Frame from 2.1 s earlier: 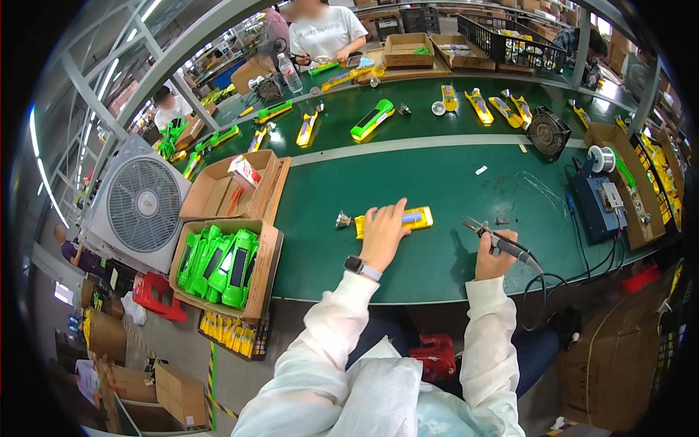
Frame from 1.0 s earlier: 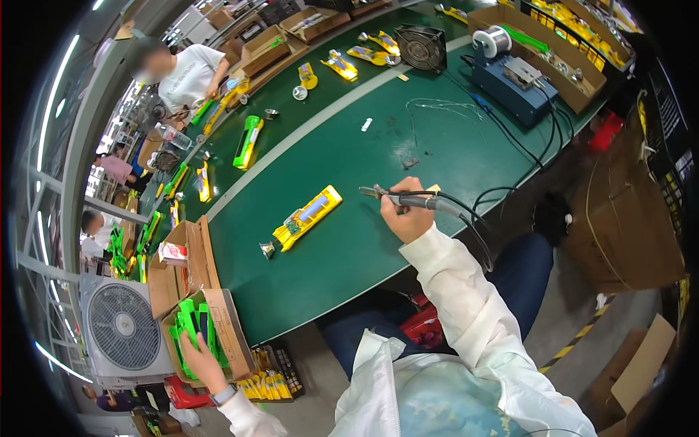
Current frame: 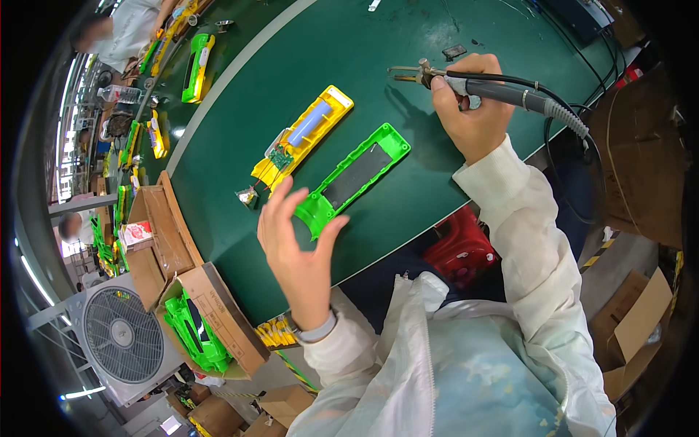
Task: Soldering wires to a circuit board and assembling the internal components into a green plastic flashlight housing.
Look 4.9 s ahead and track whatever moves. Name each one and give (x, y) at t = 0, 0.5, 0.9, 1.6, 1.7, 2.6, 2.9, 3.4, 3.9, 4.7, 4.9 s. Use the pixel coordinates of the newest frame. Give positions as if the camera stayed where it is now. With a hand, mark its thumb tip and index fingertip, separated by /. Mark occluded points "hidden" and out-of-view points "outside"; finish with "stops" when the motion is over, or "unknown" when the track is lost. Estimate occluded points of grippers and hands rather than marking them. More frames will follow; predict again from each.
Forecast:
soldering iron with solder feeder: (481, 87) (477, 85) (477, 86) (480, 79) (481, 81) (460, 79) (446, 79) (420, 97) (423, 101) (435, 106) (433, 108)
green flashlight half with solar panel: (352, 179) (346, 166) (342, 164) (362, 146) stops
left hand: (346, 212)/(309, 190) (331, 211)/(322, 184) (323, 208)/(309, 183) (282, 142)/(279, 134) (321, 130)/(318, 122) (327, 159)/(327, 145) (336, 154)/(334, 142) (332, 150)/(329, 141) (339, 146)/(331, 143) (343, 145)/(335, 144) (343, 148)/(337, 144)
right hand: (427, 78)/(449, 75) (428, 80)/(447, 72) (428, 79)/(446, 73) (436, 73)/(453, 67) (440, 72)/(458, 65) (464, 65)/(467, 52) (455, 77)/(454, 57) (435, 109)/(421, 68) (416, 110)/(433, 74) (418, 117)/(433, 82) (409, 136)/(418, 97)

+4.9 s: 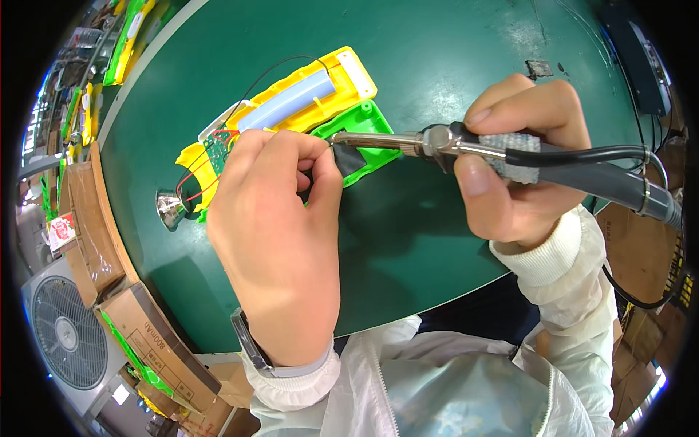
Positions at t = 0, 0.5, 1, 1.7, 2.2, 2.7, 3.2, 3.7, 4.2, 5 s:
soldering iron with solder feeder: (497, 153) (508, 155) (510, 166) (542, 166) (522, 180) (555, 179) (573, 182) (617, 135) (608, 117) (609, 117)
yellow flashlight half with battery and circuit board: (273, 113) (273, 113) (273, 113) (273, 113) (273, 113) (273, 113) (271, 115) (247, 138) (267, 143) (363, 192)
green flashlight half with solar panel: (343, 155) (343, 155) (343, 155) (343, 155) (343, 155) (343, 155) (303, 186) (346, 118) (379, 101) (449, 129)
left hand: (318, 163)/(310, 157) (312, 157)/(305, 150) (313, 160)/(305, 156) (314, 168)/(305, 161) (317, 166)/(304, 163) (314, 170)/(304, 156) (213, 225)/(194, 206) (312, 218)/(274, 226) (376, 237)/(412, 200) (288, 205)/(345, 149)
right hand: (442, 184)/(475, 124) (438, 180)/(481, 118) (439, 183)/(481, 125) (459, 185)/(514, 119) (471, 183)/(523, 127) (523, 194)/(567, 130) (546, 185)/(579, 139) (598, 108)/(612, 106) (583, 80)/(597, 83) (586, 81)/(600, 88)

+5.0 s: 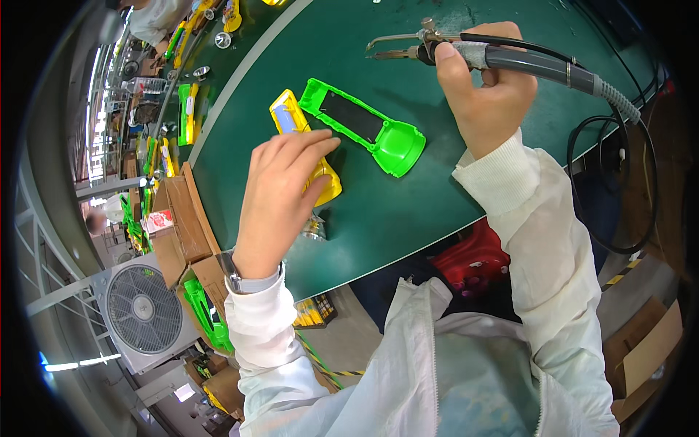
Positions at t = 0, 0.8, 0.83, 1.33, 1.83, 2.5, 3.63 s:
soldering iron with solder feeder: (481, 55) (506, 56) (509, 59) (533, 132) (515, 167) (505, 159) (503, 170)
left hand: (315, 174)/(331, 140) (351, 141)/(347, 131) (353, 137)/(349, 127) (376, 123)/(373, 122) (391, 128)/(383, 136) (381, 133)/(375, 137) (389, 145)/(377, 149)
right hand: (439, 47)/(464, 42) (457, 50)/(485, 50) (462, 50)/(488, 47) (536, 143)/(559, 115) (496, 182)/(538, 149) (484, 173)/(528, 135) (470, 193)/(530, 148)

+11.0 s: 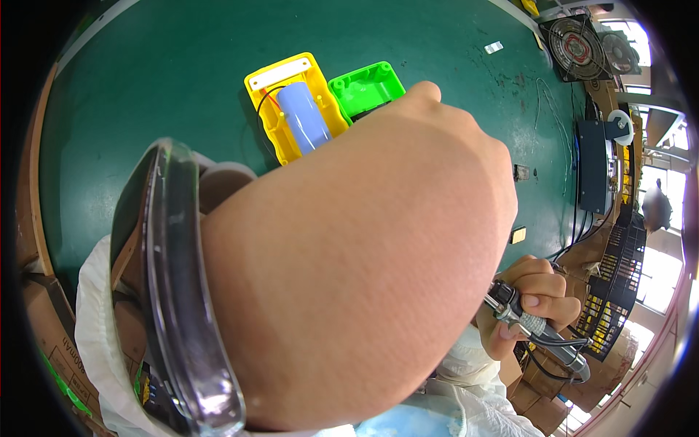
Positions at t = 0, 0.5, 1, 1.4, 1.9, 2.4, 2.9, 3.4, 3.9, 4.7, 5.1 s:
soldering iron with solder feeder: (526, 321) (533, 323) (532, 321) (532, 316) (545, 310) (565, 273) (557, 257) (553, 245) (575, 228) (580, 223) (575, 229)
yellow flashlight half with battery and circuit board: (304, 126) (304, 126) (304, 126) (304, 126) (304, 126) (304, 126) (304, 126) (340, 227) (363, 216) (363, 216) (341, 223)
green flashlight half with solar panel: (368, 93) (368, 93) (368, 93) (368, 93) (392, 204) (393, 188) (369, 184) (340, 183) (447, 203) (437, 173) (402, 248)
left hand: (414, 236)/(408, 236) (421, 238)/(413, 238) (434, 239)/(424, 237) (398, 214)/(407, 213) (404, 157)/(410, 146) (380, 155)/(406, 146) (326, 187)/(416, 160) (291, 187)/(391, 178) (416, 248)/(484, 198) (501, 255)/(451, 167) (327, 254)/(457, 230)
right hand: (491, 355)/(535, 301) (508, 348)/(542, 312) (514, 353)/(546, 307) (519, 358)/(547, 303) (535, 323)/(556, 293) (565, 280)/(578, 265) (549, 238)/(564, 238) (545, 223)/(560, 226) (580, 233)/(587, 220) (583, 238)/(586, 225) (577, 232)/(580, 223)

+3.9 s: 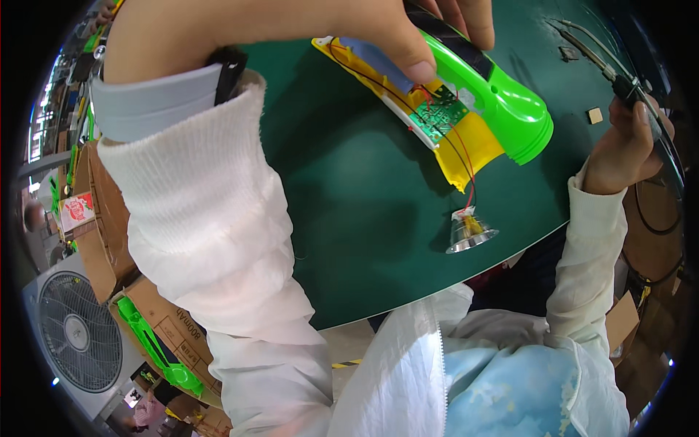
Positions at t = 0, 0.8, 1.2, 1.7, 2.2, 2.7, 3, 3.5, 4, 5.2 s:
soldering iron with solder feeder: (631, 96) (637, 95) (636, 102) (629, 104) (629, 111) (614, 118) (614, 112) outside outside outside
yellow flashlight half with battery and circuit board: (410, 98) (410, 98) (400, 109) (414, 110) (432, 143) (409, 133) (393, 120) outside outside hidden
green flashlight half with solar panel: (470, 71) (472, 46) (465, 96) (453, 91) (448, 108) (419, 100) (407, 93) outside outside hidden
left hand: (454, 103)/(499, 59) (516, 78)/(465, 49) (382, 114)/(483, 83) (396, 109)/(452, 76) (389, 116)/(447, 85) (386, 130)/(445, 95) (355, 94)/(438, 91) (266, 25)/outside outside outside
right hand: (637, 100)/(639, 85) (646, 108)/(645, 97) (638, 102)/(638, 95) (628, 99)/(635, 95) (624, 102)/(633, 99) (605, 107)/(616, 104) (599, 99)/(611, 96) outside outside outside

